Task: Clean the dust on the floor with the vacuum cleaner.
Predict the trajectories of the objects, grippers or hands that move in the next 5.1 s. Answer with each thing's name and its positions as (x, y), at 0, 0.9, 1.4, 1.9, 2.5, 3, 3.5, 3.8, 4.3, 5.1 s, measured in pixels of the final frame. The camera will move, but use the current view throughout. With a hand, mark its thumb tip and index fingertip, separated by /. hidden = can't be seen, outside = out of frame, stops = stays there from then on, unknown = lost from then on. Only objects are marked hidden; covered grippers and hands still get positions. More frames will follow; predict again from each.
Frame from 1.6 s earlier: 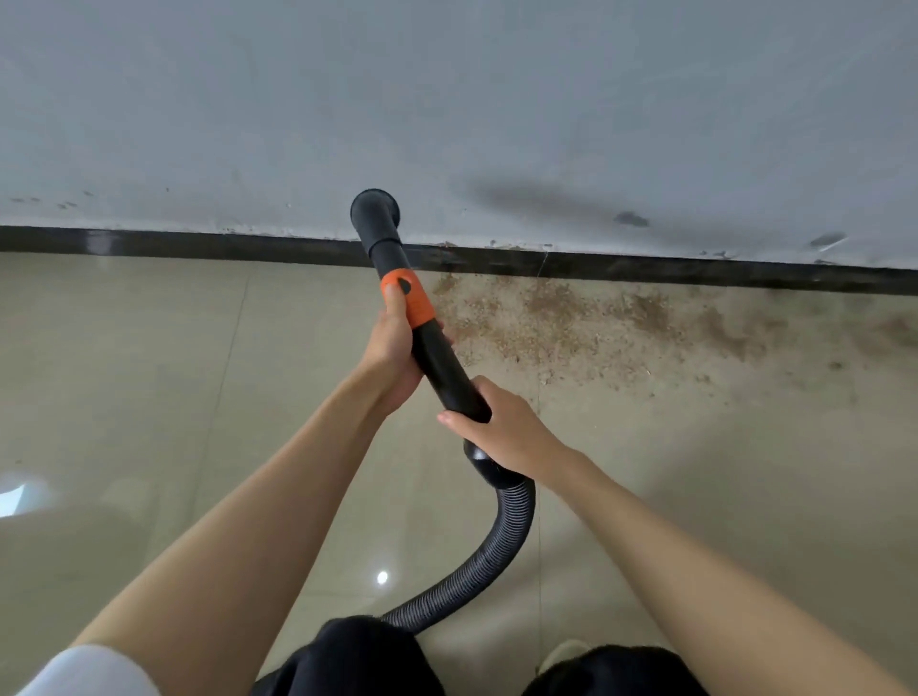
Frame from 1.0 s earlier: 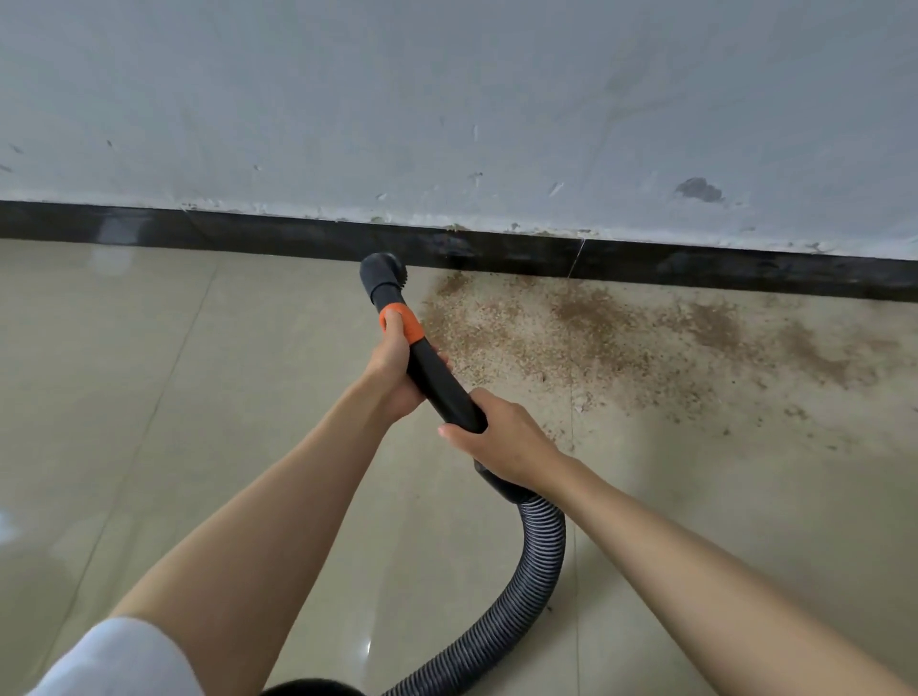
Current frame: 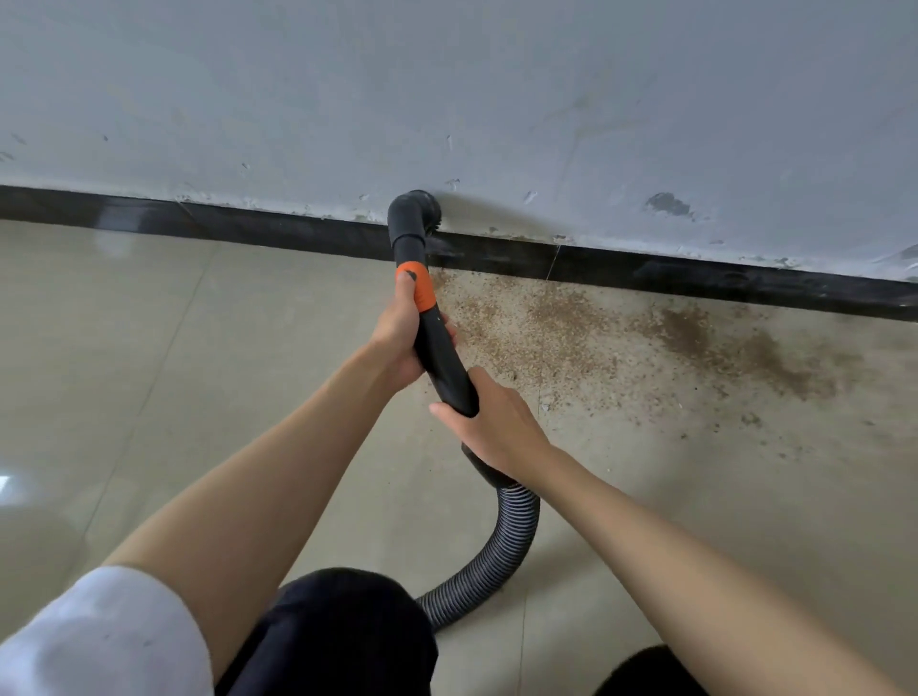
black and orange vacuum wand with ribbed hose: (446, 366) (441, 364) (460, 374) (427, 372) (449, 407) (358, 374) (294, 349) (311, 360) (413, 401) (431, 445)
left hand: (416, 271)/(442, 309) (405, 297)/(428, 325) (432, 306)/(453, 334) (386, 307)/(412, 334) (422, 333)/(440, 360) (312, 293)/(345, 321) (246, 285)/(284, 307) (267, 291)/(297, 315) (389, 316)/(415, 346) (412, 356)/(433, 384)
right hand: (434, 401)/(462, 402) (432, 390)/(458, 389) (455, 399)/(481, 400) (425, 398)/(448, 392) (439, 433)/(463, 436) (352, 404)/(378, 412) (284, 365)/(319, 377) (302, 377)/(335, 388) (401, 423)/(419, 445) (419, 471)/(444, 490)

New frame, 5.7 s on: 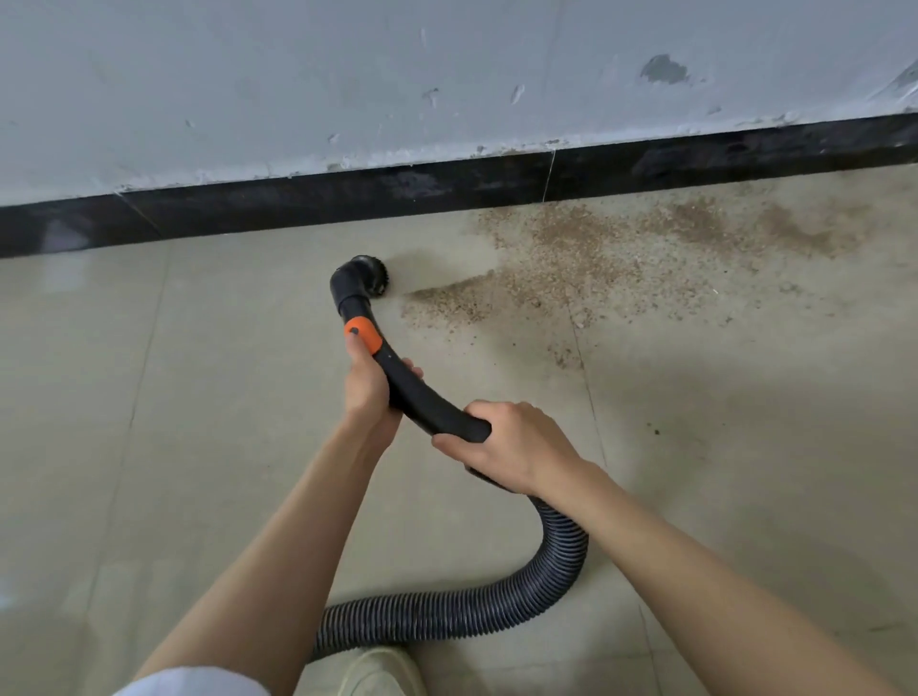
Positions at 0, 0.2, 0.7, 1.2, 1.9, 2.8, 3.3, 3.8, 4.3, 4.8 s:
black and orange vacuum wand with ribbed hose: (429, 408) (407, 412) (502, 414) (328, 343) (460, 341) (519, 446) (419, 476) (546, 478) (560, 450) (549, 409)
left hand: (361, 325)/(399, 348) (334, 333)/(374, 353) (450, 317)/(481, 349) (258, 277)/(295, 302) (408, 246)/(435, 280) (468, 334)/(497, 372) (339, 389)/(377, 406) (480, 360)/(513, 397) (490, 336)/(525, 369) (485, 310)/(521, 343)
right hand: (432, 433)/(470, 442) (411, 440)/(457, 446) (503, 446)/(530, 465) (320, 361)/(364, 367) (449, 358)/(476, 381) (511, 478)/(533, 500) (426, 511)/(471, 518) (545, 512)/(574, 539) (561, 483)/(602, 503) (549, 436)/(592, 456)

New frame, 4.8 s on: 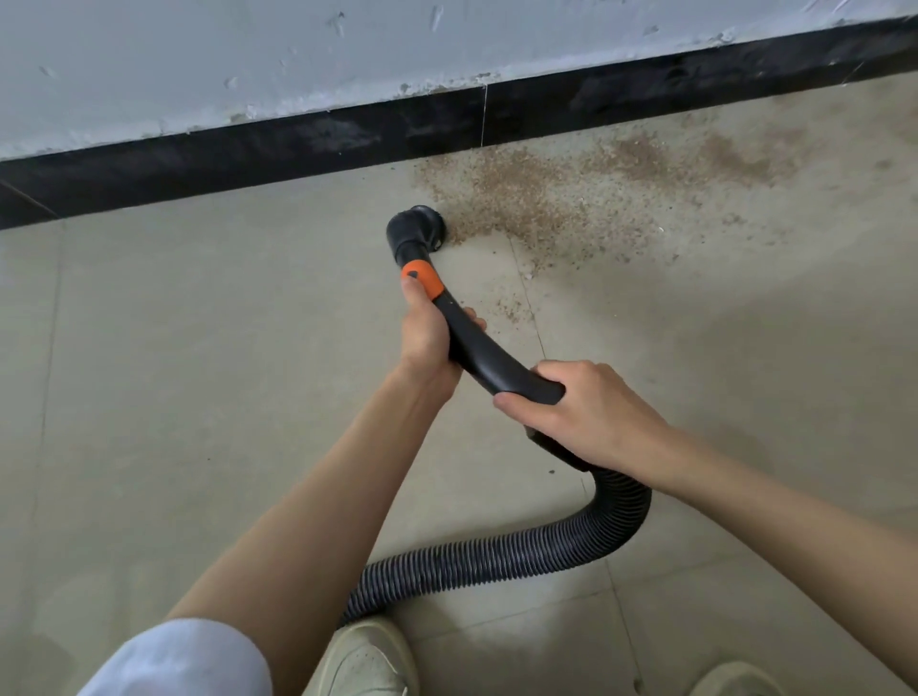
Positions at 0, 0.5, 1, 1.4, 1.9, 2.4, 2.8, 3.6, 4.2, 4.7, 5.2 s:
black and orange vacuum wand with ribbed hose: (493, 366) (510, 360) (453, 431) (529, 412) (506, 456) (541, 458) (571, 455) (594, 491) (529, 548) (539, 555) (652, 536)
left hand: (418, 268)/(461, 300) (433, 253)/(470, 287) (365, 330)/(402, 358) (467, 286)/(493, 331) (440, 358)/(472, 399) (486, 352)/(510, 399) (526, 345)/(544, 390) (558, 370)/(571, 419) (458, 439)/(490, 476) (467, 448)/(496, 474) (608, 407)/(626, 450)
right hand: (492, 394)/(540, 409) (513, 389)/(556, 405) (464, 468)/(495, 477) (524, 443)/(549, 467) (505, 497)/(528, 501) (533, 495)/(556, 505) (564, 489)/(579, 506) (583, 523)/(598, 545) (527, 593)/(551, 607) (539, 603)/(569, 618) (635, 570)/(647, 594)

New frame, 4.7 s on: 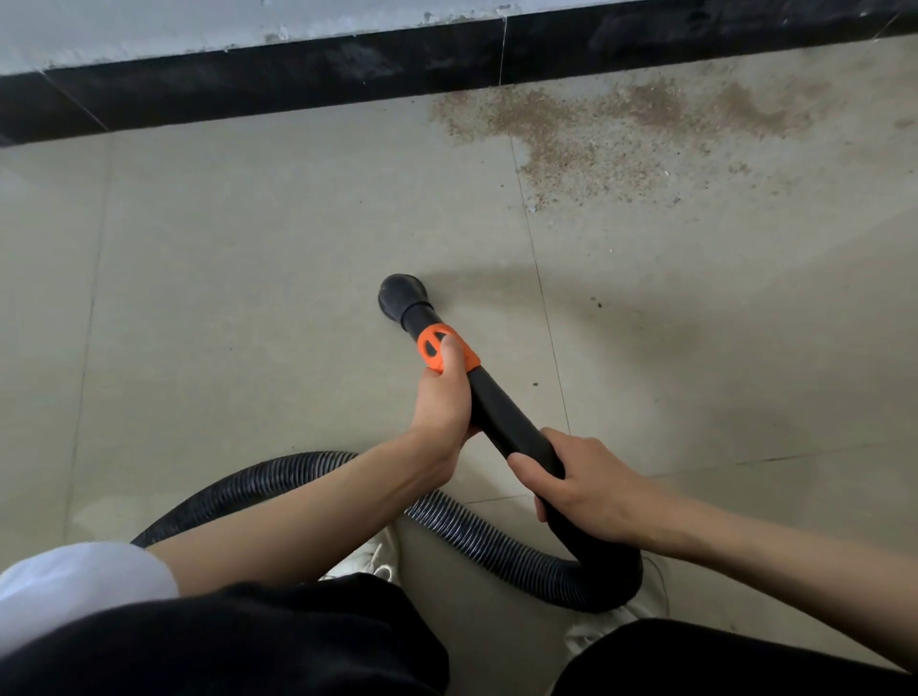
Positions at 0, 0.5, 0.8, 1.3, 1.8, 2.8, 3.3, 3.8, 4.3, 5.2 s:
black and orange vacuum wand with ribbed hose: (508, 425) (608, 414) (548, 377) (435, 256) (438, 174) (541, 195) (498, 197) (434, 218) (518, 213) (438, 214)
left hand: (454, 334)/(479, 364) (583, 305)/(596, 346) (502, 285)/(526, 322) (371, 198)/(402, 219) (389, 106)/(419, 144) (506, 114)/(530, 154) (460, 123)/(487, 154) (386, 151)/(417, 179) (490, 134)/(515, 174) (398, 139)/(425, 173)
right hand: (502, 456)/(527, 472) (588, 436)/(598, 461) (540, 402)/(558, 425) (422, 270)/(461, 285) (425, 185)/(459, 200) (525, 203)/(556, 222) (486, 209)/(519, 223) (428, 232)/(465, 233) (504, 218)/(536, 237) (428, 223)/(464, 234)

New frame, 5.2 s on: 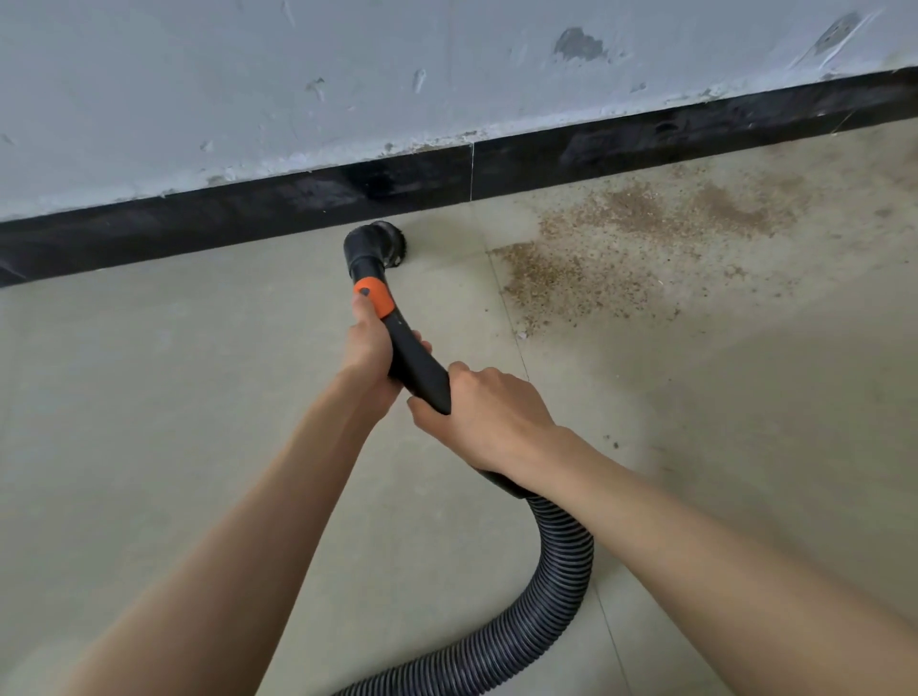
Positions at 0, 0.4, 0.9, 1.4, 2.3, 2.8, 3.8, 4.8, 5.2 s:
black and orange vacuum wand with ribbed hose: (422, 373) (463, 389) (526, 368) (570, 340) (587, 311) (625, 336) (558, 405) (637, 359) (506, 392)
left hand: (368, 287)/(402, 320) (410, 293)/(440, 327) (487, 267)/(512, 311) (532, 246)/(559, 290) (550, 220)/(571, 262) (595, 240)/(610, 282) (509, 305)/(537, 344) (606, 262)/(623, 310) (451, 298)/(482, 335)
right hand: (411, 394)/(456, 399) (444, 415)/(486, 428) (503, 384)/(532, 406) (550, 354)/(573, 379) (569, 319)/(592, 342) (607, 346)/(626, 370) (536, 427)/(570, 448) (619, 372)/(636, 400) (492, 418)/(529, 433)

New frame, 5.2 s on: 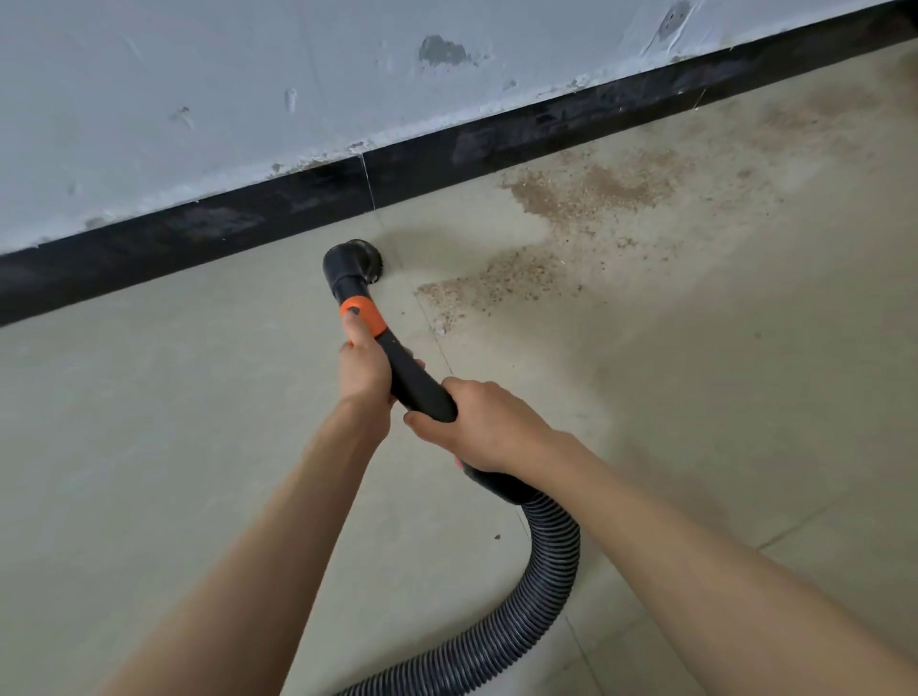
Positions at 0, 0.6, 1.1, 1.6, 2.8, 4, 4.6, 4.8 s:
black and orange vacuum wand with ribbed hose: (419, 387) (475, 463) (488, 421) (543, 374) (491, 523) (642, 376) (607, 415) (605, 435)
left hand: (354, 306)/(391, 337) (407, 366)/(442, 397) (425, 324)/(461, 356) (501, 286)/(522, 316) (417, 413)/(459, 444) (592, 291)/(611, 331) (537, 328)/(561, 363) (537, 345)/(557, 377)
right hand: (405, 414)/(443, 422) (457, 493)/(494, 504) (469, 445)/(502, 461) (530, 391)/(557, 412) (473, 558)/(518, 566) (644, 400)/(674, 422) (608, 440)/(637, 458) (604, 464)/(634, 482)

